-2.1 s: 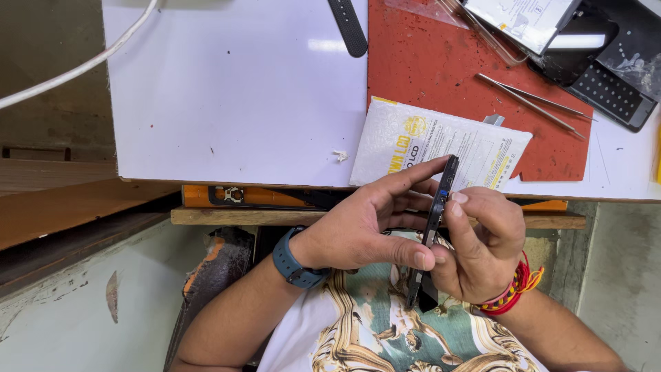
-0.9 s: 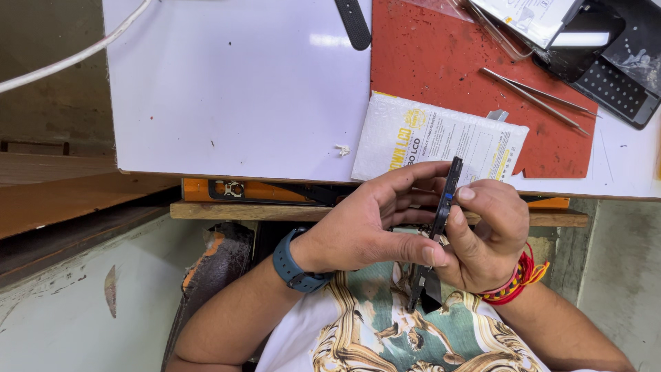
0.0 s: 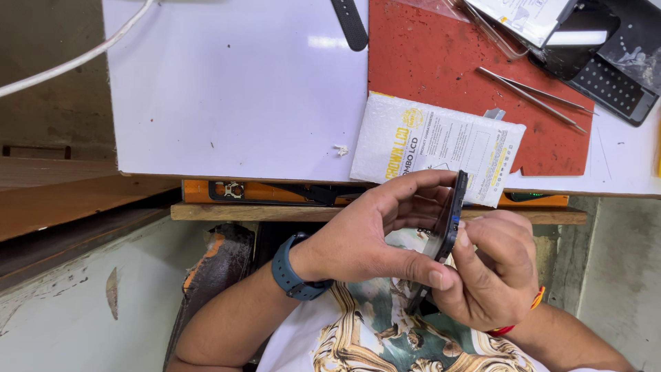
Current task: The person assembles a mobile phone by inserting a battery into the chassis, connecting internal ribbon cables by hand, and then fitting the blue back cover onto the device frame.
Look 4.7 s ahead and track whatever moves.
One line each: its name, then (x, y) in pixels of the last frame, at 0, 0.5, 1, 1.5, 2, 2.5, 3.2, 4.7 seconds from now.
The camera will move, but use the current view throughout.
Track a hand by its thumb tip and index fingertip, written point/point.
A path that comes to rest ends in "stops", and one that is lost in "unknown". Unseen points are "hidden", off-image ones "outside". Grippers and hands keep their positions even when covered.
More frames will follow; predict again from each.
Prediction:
opened phone chassis: (442, 238) (446, 240) (442, 241) (444, 246) (444, 249) (432, 231) (437, 190) (452, 218)
left hand: (447, 280)/(457, 177) (450, 290)/(459, 185) (448, 289)/(457, 181) (442, 292)/(463, 193) (436, 292)/(462, 202) (419, 268)/(442, 161) (396, 279)/(387, 116) (445, 228)/(427, 227)
right hand: (438, 264)/(451, 230) (440, 273)/(459, 246) (436, 272)/(457, 244) (459, 255)/(462, 212) (458, 248)/(459, 222) (496, 192)/(498, 138) (503, 192)/(489, 134) (461, 224)/(454, 204)

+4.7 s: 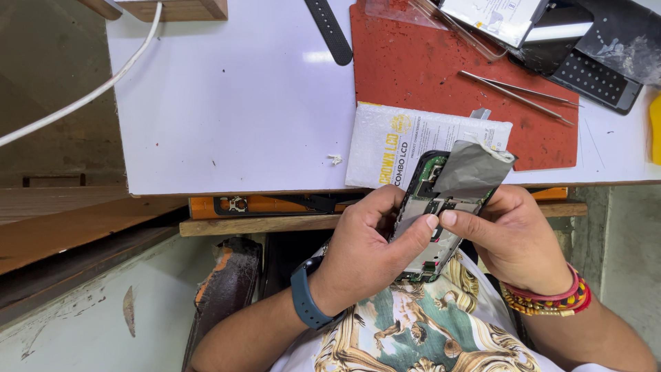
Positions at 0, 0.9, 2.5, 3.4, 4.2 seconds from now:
opened phone chassis: (439, 215) (438, 216) (403, 187) (395, 185) (406, 186)
white-labelled phone battery: (494, 12) (494, 12) outside (572, 139) (417, 211)
left hand: (430, 225)/(414, 225) (429, 218)/(420, 219) (401, 189)/(407, 171) (396, 183)/(399, 161) (361, 167)/(396, 174)
right hand: (449, 221)/(441, 202) (440, 225)/(437, 198) outside (581, 176)/(585, 156) (448, 241)/(439, 229)

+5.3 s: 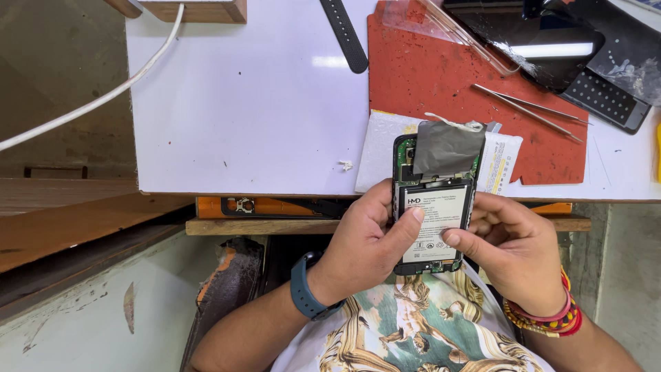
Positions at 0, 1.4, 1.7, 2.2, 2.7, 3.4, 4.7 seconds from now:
opened phone chassis: (435, 203) (442, 215) (444, 217) (445, 214) (443, 221) (439, 225) (437, 224)
white-labelled phone battery: (433, 223) (439, 234) (438, 236) (437, 235) (441, 239) (436, 246) (430, 244)
left hand: (420, 213)/(432, 197) (443, 231)/(439, 209) (442, 234)/(437, 213) (441, 234)/(437, 212) (444, 237)/(440, 213) (445, 227)/(442, 212) (442, 218)/(443, 202)
right hand: (454, 236)/(458, 198) (483, 207)/(499, 192) (473, 216)/(487, 202) (470, 217)/(480, 207) (480, 203)/(501, 170) (483, 195)/(486, 180) (461, 222)/(474, 213)

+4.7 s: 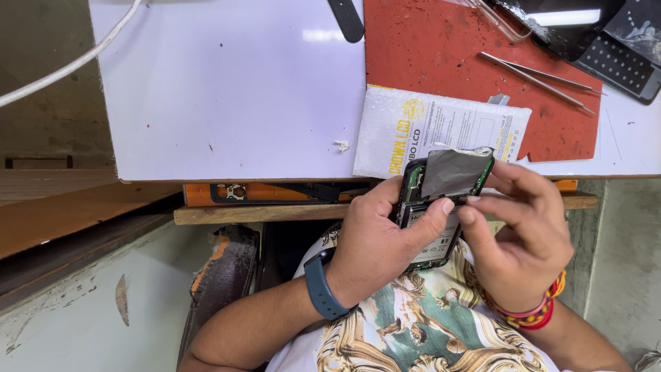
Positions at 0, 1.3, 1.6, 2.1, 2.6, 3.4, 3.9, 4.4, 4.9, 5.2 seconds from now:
opened phone chassis: (439, 212) (442, 213) (443, 213) (443, 213) (420, 193) (419, 250) (414, 233) (418, 239) stops
white-labelled phone battery: (432, 234) (436, 238) (436, 238) (436, 239) (428, 210) hidden hidden hidden hidden hidden
replacement screen with printed film and pink backing: hidden hidden hidden hidden hidden (419, 259) (414, 238) (417, 245) stops
white and yellow Crown LCD packet: (442, 138) (442, 138) (442, 138) (442, 138) (422, 161) stops
left hand: (445, 207)/(446, 188) (451, 216)/(445, 201) (450, 218)/(445, 205) (452, 217)/(448, 200) (416, 190)/(424, 170) (393, 247)/(408, 179) (430, 228)/(431, 202) (437, 243)/(440, 216) (429, 245)/(435, 215) (428, 242)/(434, 209)
right hand: (464, 208)/(478, 199) (473, 206)/(512, 212) (473, 209)/(506, 202) (469, 207)/(504, 184) (452, 215)/(441, 198) (439, 243)/(404, 256) (465, 242)/(451, 234) (467, 253)/(457, 246) (463, 264)/(458, 258) (460, 263)/(453, 256)

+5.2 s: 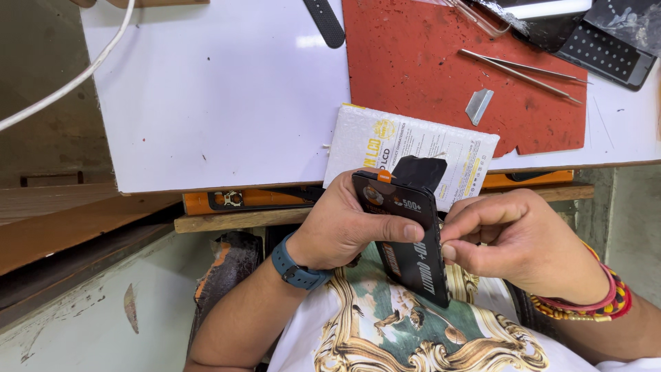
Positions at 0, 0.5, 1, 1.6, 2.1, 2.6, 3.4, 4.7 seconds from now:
opened phone chassis: (406, 236) (404, 236) (405, 235) (406, 237) (406, 239) (408, 240) (407, 240) (384, 186)
replacement screen with printed film and pink backing: (405, 241) (404, 242) (404, 241) (405, 242) (405, 243) (407, 244) (407, 245) (380, 191)
left hand: (414, 236)/(420, 204) (418, 239)/(422, 213) (418, 239)/(423, 211) (419, 240)/(425, 211) (421, 242)/(427, 210) (421, 242)/(428, 211) (422, 243)/(426, 215) (346, 171)/(349, 130)
right hand: (453, 257)/(446, 250) (456, 257)/(449, 252) (457, 253)/(451, 250) (458, 254)/(450, 250) (457, 257)/(450, 252) (459, 257)/(449, 249) (459, 257)/(448, 249) (436, 246)/(435, 219)

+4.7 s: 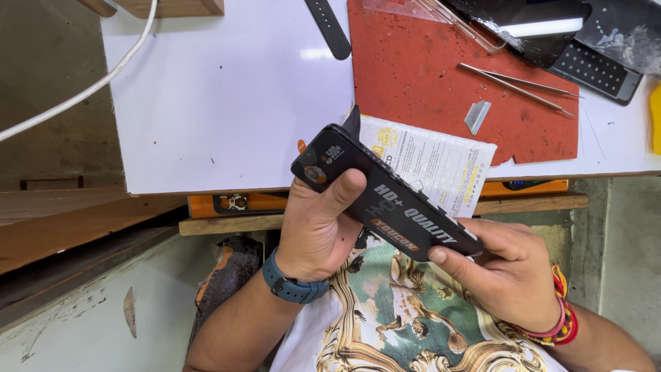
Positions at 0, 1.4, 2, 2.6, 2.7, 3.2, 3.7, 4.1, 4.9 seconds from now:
opened phone chassis: (390, 193) (429, 233) (440, 225) (450, 239) (448, 237) (453, 240) (454, 237) (450, 243) (442, 236)
replacement screen with printed film and pink backing: (386, 198) (432, 237) (457, 249) (472, 334) (471, 334) (473, 316) (457, 269) (449, 253) (440, 241)
left hand: (356, 177)/(359, 139) (449, 250)/(450, 230) (446, 279)/(469, 232) (434, 259)/(458, 224) (430, 257)/(457, 222) (444, 250)/(459, 233) (422, 227)/(440, 259) (456, 257)/(469, 240) (435, 228)/(453, 208)
right hand: (438, 254)/(438, 227) (450, 236)/(446, 190) (498, 241)/(500, 220) (558, 368)/(565, 357) (561, 365)/(570, 359) (533, 354)/(561, 335) (503, 264)/(533, 241) (480, 229)/(517, 223) (465, 206)/(472, 177)

